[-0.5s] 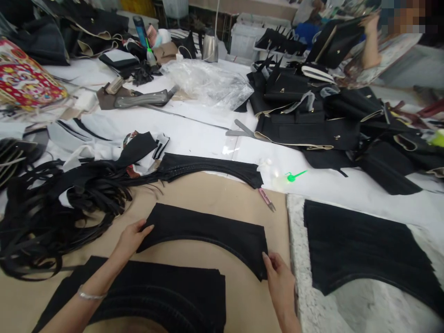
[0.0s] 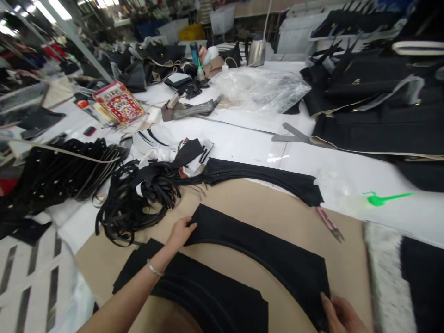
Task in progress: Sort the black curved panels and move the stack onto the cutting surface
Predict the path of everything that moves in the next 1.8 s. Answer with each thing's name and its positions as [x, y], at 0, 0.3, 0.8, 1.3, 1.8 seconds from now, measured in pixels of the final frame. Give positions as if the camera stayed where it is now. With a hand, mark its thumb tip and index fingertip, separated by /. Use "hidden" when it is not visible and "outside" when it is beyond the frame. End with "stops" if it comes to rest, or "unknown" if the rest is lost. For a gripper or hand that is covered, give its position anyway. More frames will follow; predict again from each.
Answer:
black curved panel: [260, 247] [259, 245] [251, 243] [248, 241] [254, 245]
left hand: [198, 224]/[196, 224] [195, 224]/[195, 224] [197, 222]/[190, 218] [222, 244]/[230, 235] [224, 246]/[230, 237]

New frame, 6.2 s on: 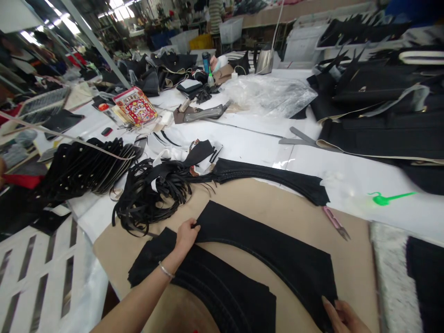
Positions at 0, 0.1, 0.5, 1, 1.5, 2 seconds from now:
black curved panel: [264, 247] [265, 247] [254, 241] [254, 241] [260, 242] [258, 246]
left hand: [199, 227]/[198, 228] [199, 227]/[198, 228] [202, 224]/[197, 223] [226, 242]/[231, 233] [234, 272]/[240, 262] [239, 318]/[249, 315]

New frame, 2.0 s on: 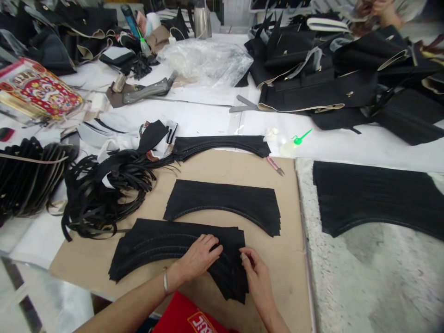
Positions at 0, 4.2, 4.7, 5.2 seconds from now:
right hand: [245, 254]/[241, 252] [275, 218]/[275, 221] [270, 220]/[275, 225] unknown

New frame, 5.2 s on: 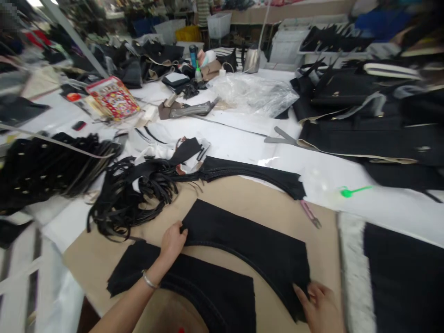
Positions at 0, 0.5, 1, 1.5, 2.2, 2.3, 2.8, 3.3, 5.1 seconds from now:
left hand: [183, 229]/[181, 226] [210, 244]/[217, 233] [211, 245]/[219, 236] [210, 245]/[218, 235] [209, 232]/[216, 223] [208, 229]/[214, 220] [209, 227]/[213, 225] [210, 223]/[212, 225] [191, 219]/[190, 216]

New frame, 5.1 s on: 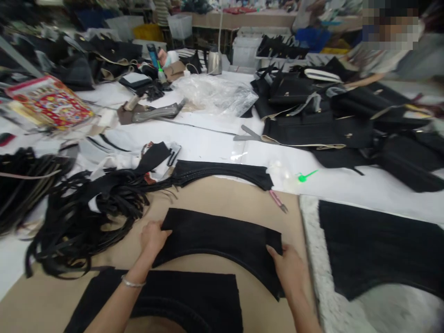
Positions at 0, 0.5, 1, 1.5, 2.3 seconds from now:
stack of black curved panels: [221, 236] [220, 238] [282, 266] outside outside
right hand: [274, 247]/[282, 249] [278, 249]/[280, 247] [365, 301]/[360, 297] outside outside

